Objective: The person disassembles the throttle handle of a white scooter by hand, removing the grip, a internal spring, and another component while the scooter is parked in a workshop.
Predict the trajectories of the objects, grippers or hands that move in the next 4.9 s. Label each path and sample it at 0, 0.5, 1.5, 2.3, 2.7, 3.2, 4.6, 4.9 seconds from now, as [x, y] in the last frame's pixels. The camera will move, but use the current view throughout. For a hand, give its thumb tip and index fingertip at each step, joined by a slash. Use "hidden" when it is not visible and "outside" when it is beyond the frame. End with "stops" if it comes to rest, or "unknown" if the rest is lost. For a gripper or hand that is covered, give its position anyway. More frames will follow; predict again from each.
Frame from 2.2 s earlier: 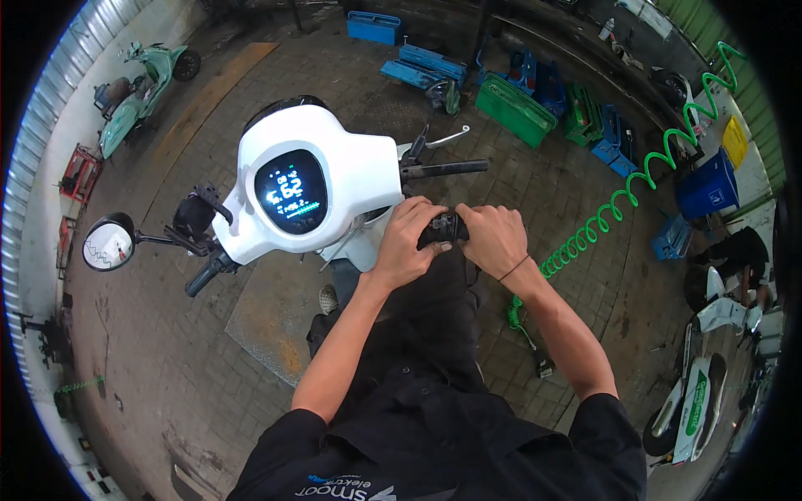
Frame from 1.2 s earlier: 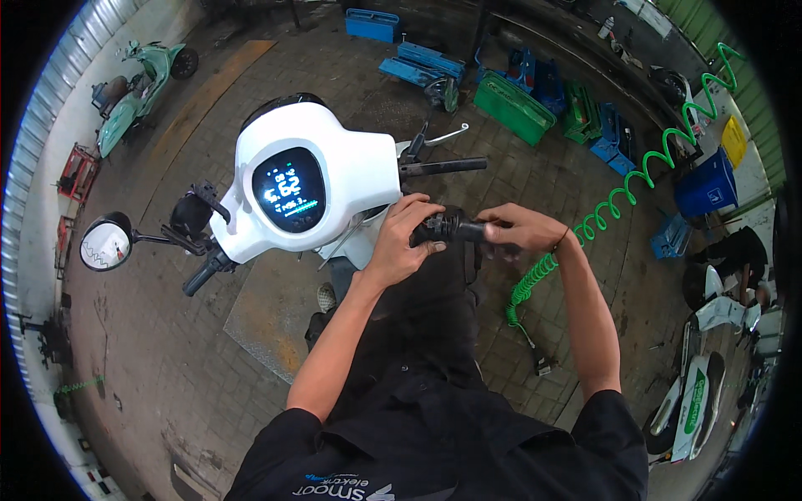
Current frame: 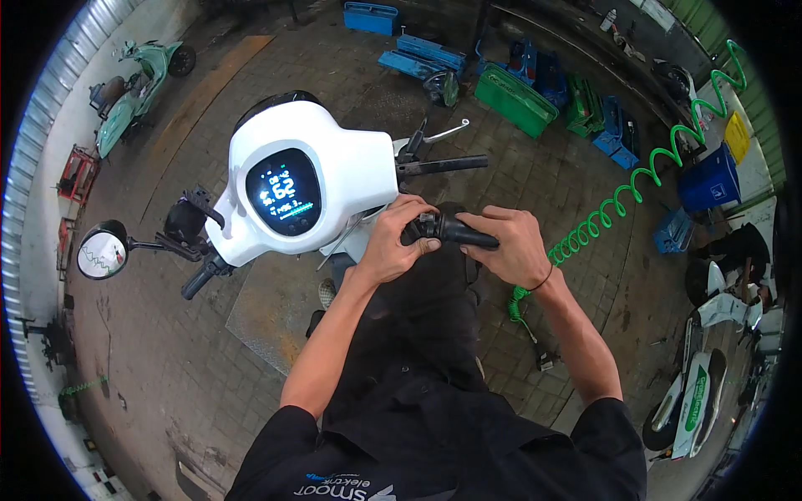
black throttle grip: [470, 235] [465, 232] [481, 250] [461, 243] [460, 239] [470, 240] [462, 254] [466, 249]
left hand: [447, 248]/[435, 214] [447, 242]/[434, 215] [433, 256]/[440, 216] [438, 249]/[431, 216] [439, 242]/[429, 216] [442, 248]/[437, 212] [422, 245]/[423, 198] [418, 232]/[424, 200]
right hand: [470, 252]/[462, 220] [475, 247]/[460, 217] [485, 237]/[460, 234] [471, 265]/[450, 218] [472, 257]/[448, 214] [474, 260]/[457, 215] [467, 260]/[450, 253] [471, 262]/[456, 245]

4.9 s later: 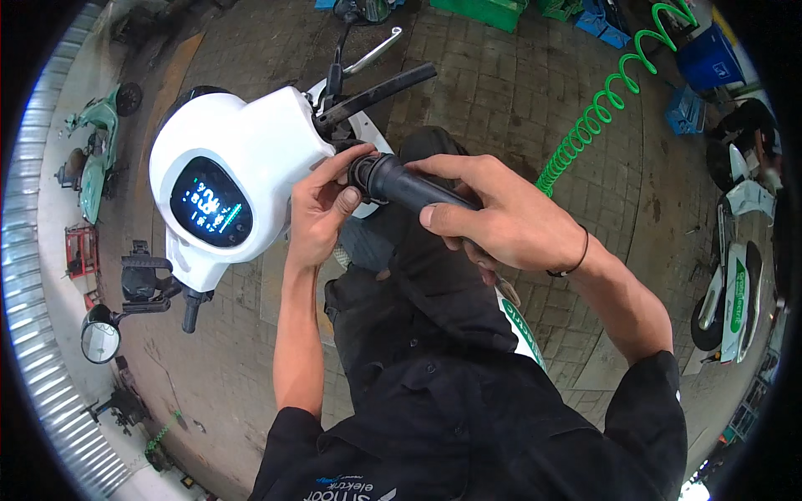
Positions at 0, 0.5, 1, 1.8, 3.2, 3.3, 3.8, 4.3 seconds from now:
black throttle grip: [430, 200] [436, 197] [474, 204] [503, 232] [447, 266] [452, 268] [457, 248] [483, 186]
black inner throttle sleeve: [365, 173] [369, 179] [394, 193] [383, 187] [381, 183] stops
left hand: [363, 194]/[368, 146] [369, 200]/[375, 151] [393, 221]/[388, 165] [387, 210]/[378, 162] [386, 202]/[377, 155] stops
right hand: [436, 221]/[419, 193] [452, 218]/[430, 191] [482, 232]/[450, 192] [529, 267]/[469, 228] [457, 304]/[449, 243] [462, 299]/[451, 247] [464, 283]/[456, 226] [448, 228]/[451, 191]

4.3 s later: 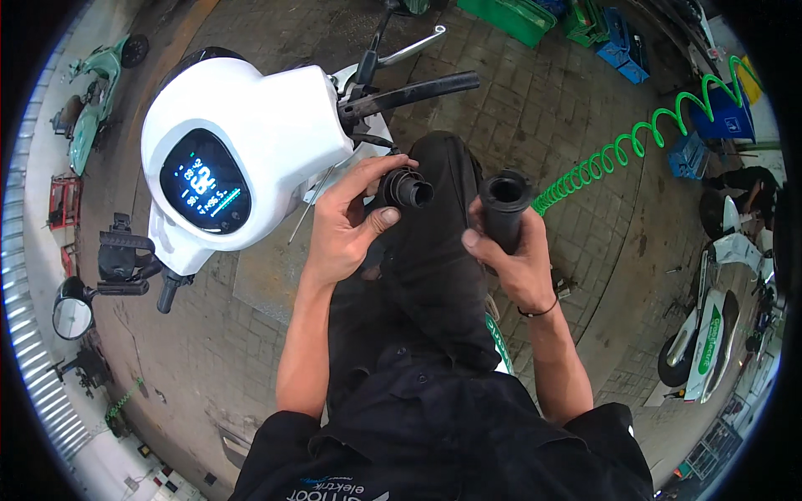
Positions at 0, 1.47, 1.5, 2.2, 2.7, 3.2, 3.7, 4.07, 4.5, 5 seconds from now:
black throttle grip: [504, 210] [501, 189] [500, 189] [517, 179] [491, 195] [482, 200] [487, 214] [490, 218] stops
metal coil spring: [401, 188] hidden hidden [455, 181] [435, 187] [439, 205] [458, 215] [455, 215] [449, 213] [445, 217]
black inner throttle sleeve: [409, 189] [389, 192] [388, 192] [405, 186] [387, 206] [399, 210] [418, 218] [420, 216] [412, 214] [410, 218]
black wired throttle switch housing: [381, 194] hidden hidden hidden hidden [393, 166] stops
left hand: [408, 218]/[406, 159] [385, 199]/[406, 164] [382, 201]/[406, 168] [411, 195]/[418, 167] [424, 208]/[421, 200] [421, 229]/[421, 221] [436, 240]/[437, 227] [436, 244]/[433, 227] [434, 241]/[431, 224] [447, 251]/[426, 229]
right hand: [461, 247]/[469, 209] [476, 193]/[460, 158] [476, 189]/[461, 159] [460, 204]/[474, 160] [440, 208]/[454, 179] [466, 220]/[474, 179] [480, 237]/[452, 200] [475, 244]/[457, 201] [470, 244]/[461, 200] [464, 249]/[457, 200]

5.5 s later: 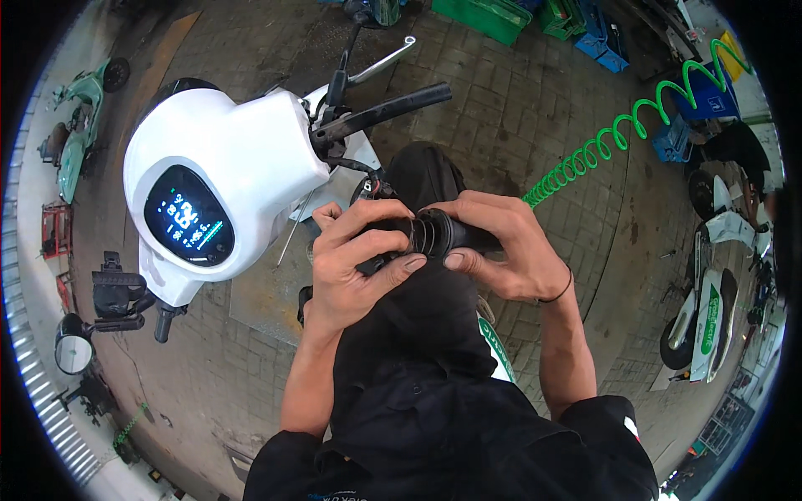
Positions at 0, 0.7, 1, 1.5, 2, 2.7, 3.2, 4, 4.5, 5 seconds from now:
black throttle grip: [466, 235] [467, 239] [466, 241] [460, 250] [445, 241] [482, 247] [493, 243] [492, 223] [485, 203] [463, 206]
metal coil spring: [424, 235] [427, 227] [437, 231] [438, 210] [435, 214] [439, 220] [449, 208] [421, 199] [409, 187] [397, 189]
black inner throttle sleeve: [387, 238] [386, 228] [396, 227] [382, 230] [381, 228] [369, 207] [370, 197] [394, 201] [389, 190] [386, 187]
black wired throttle switch housing: [372, 189] [372, 189] [372, 189] [372, 189] [372, 189] hidden hidden [372, 210] stops
left hand: [425, 267]/[403, 249] [430, 258]/[412, 237] [435, 263]/[421, 242] [426, 233]/[411, 202] [427, 241]/[423, 206] [353, 225]/[382, 158] [341, 210]/[372, 147] [405, 217]/[407, 189] [412, 211]/[417, 163] [394, 201]/[409, 166]
right hand: [444, 269]/[436, 216] [440, 271]/[437, 219] [437, 251]/[447, 238] [452, 223]/[433, 232] [448, 220]/[427, 218] [466, 290]/[450, 210] [497, 276]/[496, 210] [494, 240]/[492, 207] [490, 222]/[489, 186] [479, 213]/[462, 204]

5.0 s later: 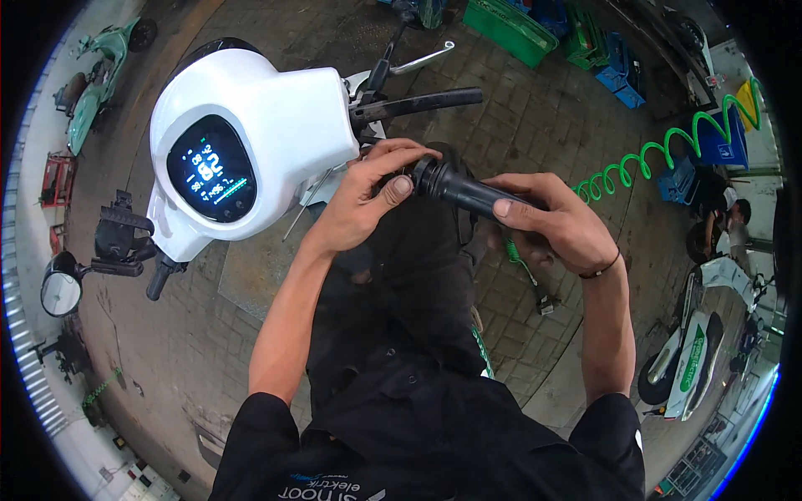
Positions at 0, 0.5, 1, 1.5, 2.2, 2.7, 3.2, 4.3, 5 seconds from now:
black throttle grip: [481, 199] [480, 196] [482, 214] [468, 196] [470, 180] [476, 187] [474, 193] [453, 215] [454, 220]
black inner throttle sleeve: [411, 173] [415, 171] [423, 175] [417, 170] [426, 161] [423, 163] [423, 173] [407, 188] [414, 188]
black wired throttle switch housing: [393, 187] [394, 186] [394, 185] [408, 190] [418, 183] [414, 187] [394, 182] [393, 186] [398, 181]
left hand: [419, 185]/[434, 159] [407, 163]/[429, 158] [432, 177]/[440, 157] [426, 155]/[442, 156] [429, 140]/[442, 154] [429, 150]/[444, 149] [407, 188]/[390, 152] [363, 171]/[394, 162] [365, 172]/[394, 157]
right hand: [497, 206]/[478, 199] [485, 218]/[480, 176] [484, 215]/[461, 194] [471, 220]/[457, 164] [485, 201]/[444, 154] [483, 204]/[476, 163] [478, 212]/[474, 185] [447, 237]/[454, 203] [462, 222]/[455, 205]

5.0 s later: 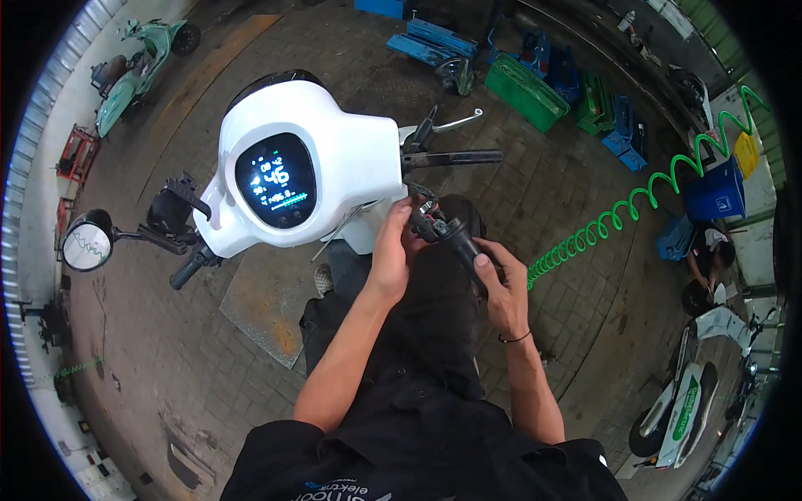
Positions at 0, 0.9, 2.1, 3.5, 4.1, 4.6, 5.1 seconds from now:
black throttle grip: [470, 256] [498, 207] [498, 210] [500, 221] [491, 220] [484, 231] [483, 229]
black inner throttle sleeve: [440, 227] [442, 199] [441, 202] [451, 205] [436, 205] stops
left hand: [402, 209]/[425, 200] [453, 207]/[449, 183] [453, 210]/[450, 185] [448, 207]/[451, 184] [439, 206]/[444, 186] [447, 232]/[461, 185] [448, 229]/[455, 192]
right hand: [477, 256]/[471, 245] [500, 217]/[502, 202] [497, 224]/[505, 201] [505, 221]/[500, 205] [488, 238]/[490, 203] [490, 239]/[476, 226] [481, 251]/[477, 207]

